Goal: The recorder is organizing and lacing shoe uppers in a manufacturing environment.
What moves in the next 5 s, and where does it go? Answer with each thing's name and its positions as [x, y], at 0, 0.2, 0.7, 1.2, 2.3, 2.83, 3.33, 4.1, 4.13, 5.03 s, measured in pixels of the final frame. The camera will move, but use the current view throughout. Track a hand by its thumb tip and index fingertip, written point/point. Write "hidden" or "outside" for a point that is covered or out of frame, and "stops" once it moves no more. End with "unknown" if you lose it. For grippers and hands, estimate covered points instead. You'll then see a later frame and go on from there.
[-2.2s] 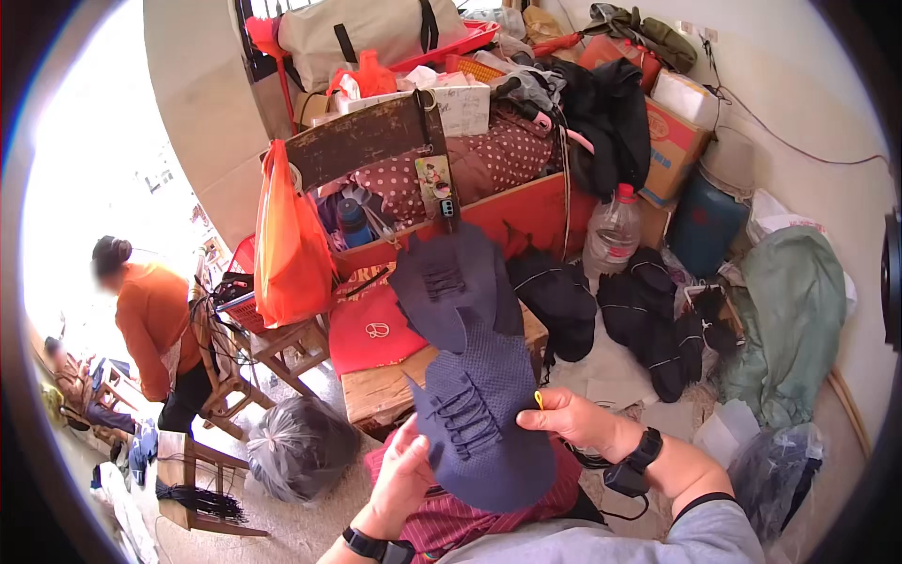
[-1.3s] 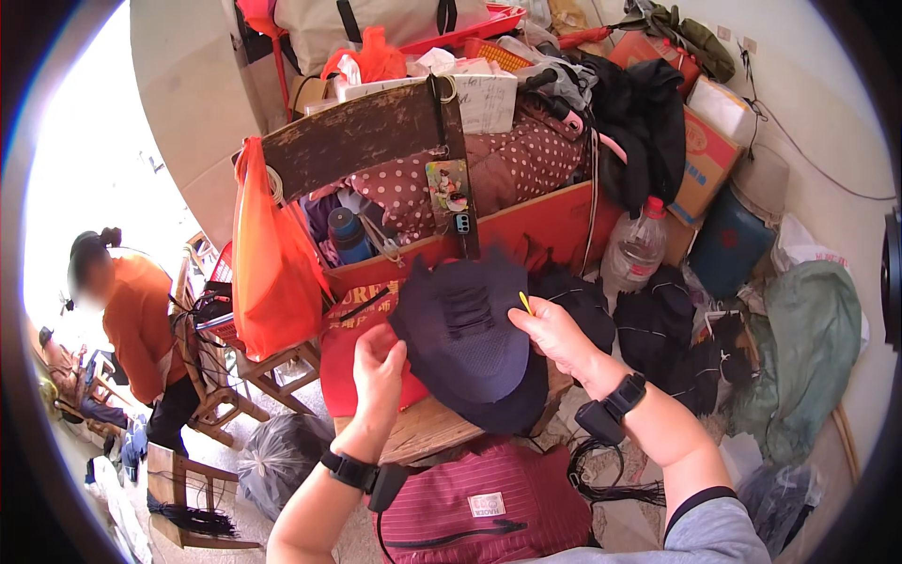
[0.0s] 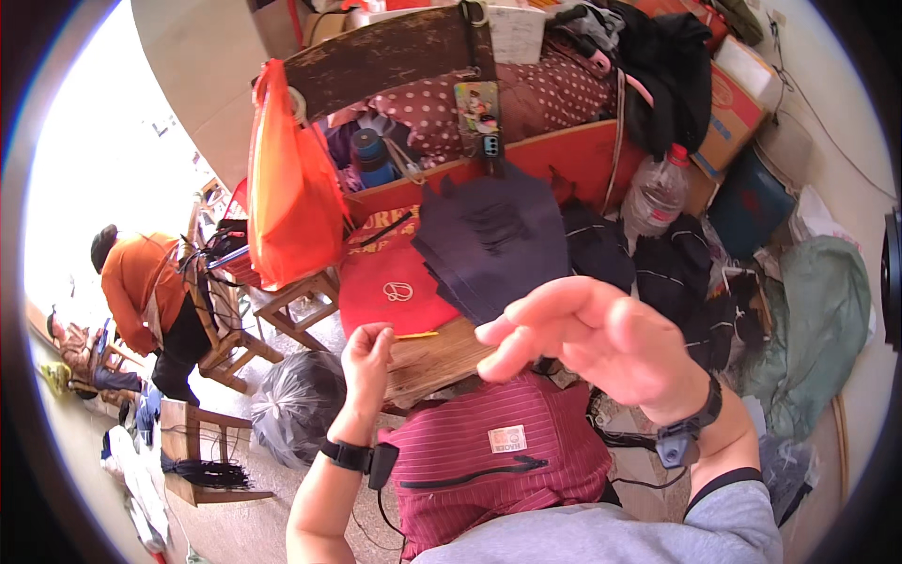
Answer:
pale rubber band: [397, 292] [397, 292] [397, 292] [396, 287] [545, 379] [559, 373] [549, 368] [551, 370] [551, 371] [552, 396]
left hand: [389, 329]/[389, 329] [381, 320]/[376, 317] [384, 294]/[376, 290] [389, 287]/[378, 281] [505, 383]/[501, 378] [503, 386]/[508, 381] [501, 378]/[504, 379] [530, 380]/[527, 380] [530, 379]/[527, 380] [513, 385]/[515, 385]
right hand: [630, 288]/[506, 315] [798, 351]/[603, 446] [793, 480]/[706, 534] [805, 482]/[728, 530] [509, 389]/[505, 389] [538, 367]/[532, 371] [530, 378]/[522, 384] [538, 381]/[538, 378] [538, 380]/[537, 377] [558, 409]/[546, 416]

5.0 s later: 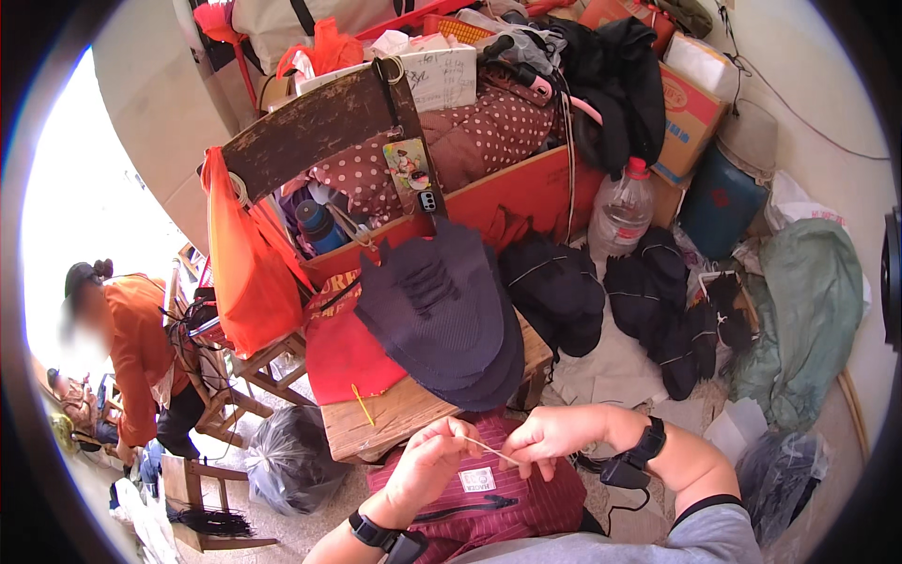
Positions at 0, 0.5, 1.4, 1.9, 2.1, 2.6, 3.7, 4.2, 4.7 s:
stack of navy shoe uppers: [441, 313] [441, 313] [437, 311] [447, 308] [434, 313] [437, 307] [465, 465] [463, 432] [443, 408]
pale rubber band: [489, 450] [541, 345] [499, 304] [511, 292] [498, 304] [497, 305] hidden hidden [510, 399]
left hand: [458, 438]/[459, 438] [393, 379]/[385, 376] [403, 324]/[424, 328] [415, 323]/[431, 329] [418, 329]/[432, 333] [438, 340]/[441, 332] [400, 475]/[416, 454] [425, 442]/[442, 423] [427, 424]/[447, 424]
right hand: [509, 457]/[501, 462] [527, 356]/[537, 357] [495, 289]/[492, 323] [505, 280]/[491, 317] [500, 277]/[481, 315] [480, 319]/[480, 319] [505, 444]/[494, 421] [538, 427]/[515, 422] [475, 390]/[480, 406]

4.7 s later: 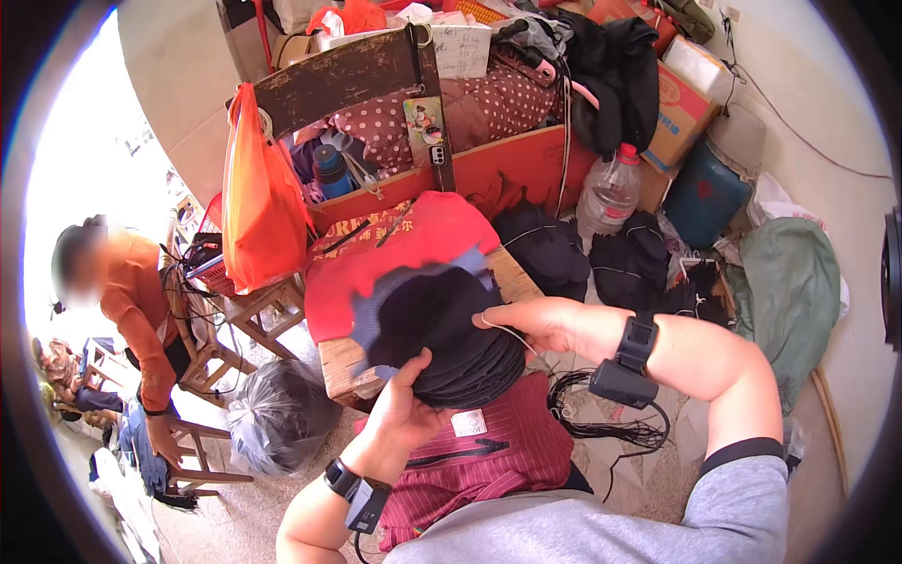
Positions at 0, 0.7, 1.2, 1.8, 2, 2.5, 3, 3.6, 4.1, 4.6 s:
stack of navy shoe uppers: [444, 336] [441, 334] [448, 331] [450, 332] [453, 333] [456, 332] [459, 330] [461, 330] [465, 328] [472, 326]
pale rubber band: [507, 331] [519, 390] [525, 385] [528, 385] [530, 388] [519, 390] [482, 412] [490, 407] [466, 392] [482, 354]
left hand: [429, 349]/[446, 355] [455, 381]/[455, 369] [457, 403]/[494, 406] [520, 392]/[537, 400] [509, 394]/[530, 403] [452, 399]/[476, 393] [410, 418]/[413, 415] [468, 438]/[456, 428] [425, 423]/[418, 434] [426, 345]/[405, 366]
right hand: [475, 319]/[478, 339] [496, 370]/[486, 382] [501, 362]/[489, 373] [508, 364]/[490, 372] [509, 366]/[491, 371] [507, 366]/[488, 373] [508, 365]/[490, 370] [506, 364]/[493, 373] [513, 360]/[498, 364] [515, 366]/[500, 368]

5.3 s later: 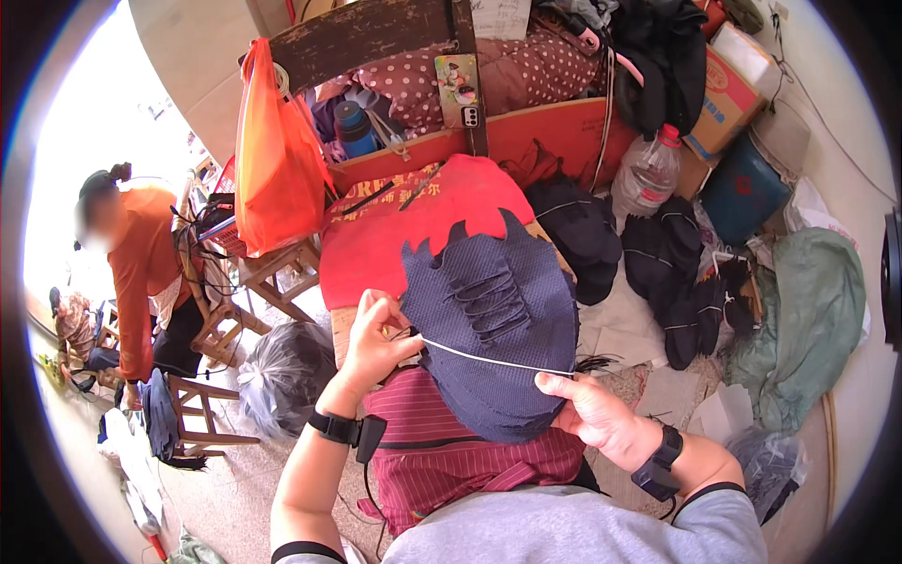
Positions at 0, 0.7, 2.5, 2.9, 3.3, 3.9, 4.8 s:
stack of navy shoe uppers: [490, 327] [489, 331] [490, 343] [493, 342] [485, 347] [488, 352] [522, 363]
pale rubber band: [486, 361] [491, 374] [496, 376] [501, 320] [503, 319] [494, 324] [521, 387]
left hand: [417, 335]/[397, 330] [475, 391]/[487, 381] [482, 410]/[480, 385] [453, 394]/[461, 377] [419, 381]/[441, 372] [436, 399]/[454, 386] [468, 405]/[457, 388]
right hand: [540, 374]/[522, 373] [530, 380]/[509, 378] [551, 384]/[550, 374] [570, 310]/[588, 309] [571, 346]/[584, 336] [603, 337]/[598, 338] [572, 394]/[547, 387]

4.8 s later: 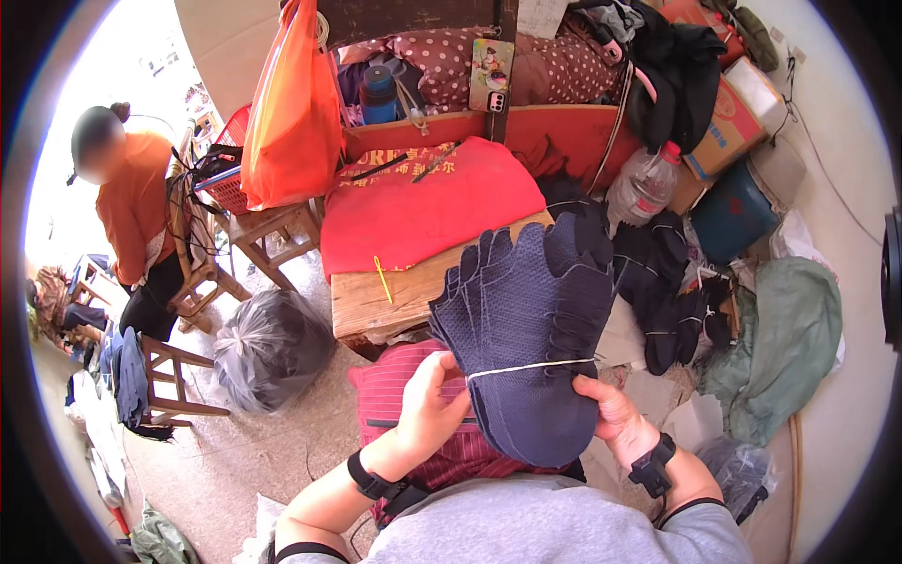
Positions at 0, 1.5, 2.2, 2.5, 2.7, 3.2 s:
stack of navy shoe uppers: [527, 345] [523, 338] [502, 345] [502, 347] [493, 352] [493, 351]
pale rubber band: [528, 367] [519, 387] [501, 372] [515, 362] [506, 371] [488, 350]
left hand: [473, 383]/[464, 364] [428, 374]/[422, 372] [412, 359]/[412, 342] [425, 372]/[455, 353] [436, 360]/[456, 345] [415, 341]/[402, 324]
right hand: [575, 378]/[548, 371] [584, 385]/[549, 368] [553, 387]/[526, 360] [547, 379]/[522, 363] [539, 383]/[519, 367] [538, 385]/[519, 368]

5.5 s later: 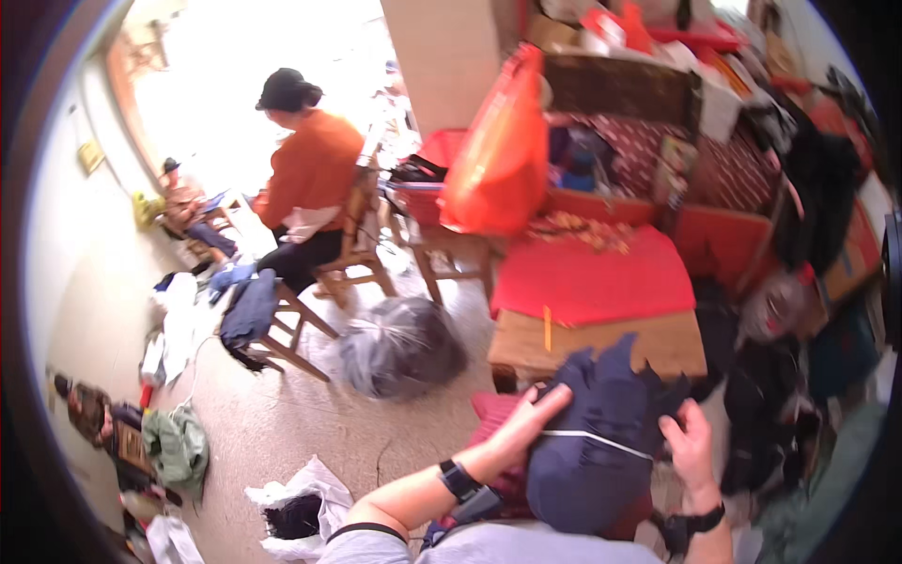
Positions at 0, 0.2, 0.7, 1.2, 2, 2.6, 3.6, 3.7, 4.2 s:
stack of navy shoe uppers: [598, 437] [588, 442] [598, 432] [662, 428] [718, 434] [752, 431] [771, 384] stops
pale rubber band: [596, 439] [588, 439] [577, 445] [638, 440] [704, 435] [743, 431] [766, 387] stops
left hand: [556, 391]/[559, 389] [558, 396]/[561, 395] [544, 383]/[561, 390] [601, 378]/[620, 392] [513, 372]/[535, 368] [455, 352]/[469, 353] [443, 363]/[467, 364] [442, 365]/[466, 365] [433, 376]/[467, 371]
right hand: [657, 420]/[663, 419] [649, 419]/[660, 413] [625, 475]/[622, 435] [688, 459]/[673, 436] [717, 459]/[703, 452] [748, 458]/[734, 449] [773, 412]/[760, 417] [776, 414]/[762, 419] [680, 458]/[669, 454]

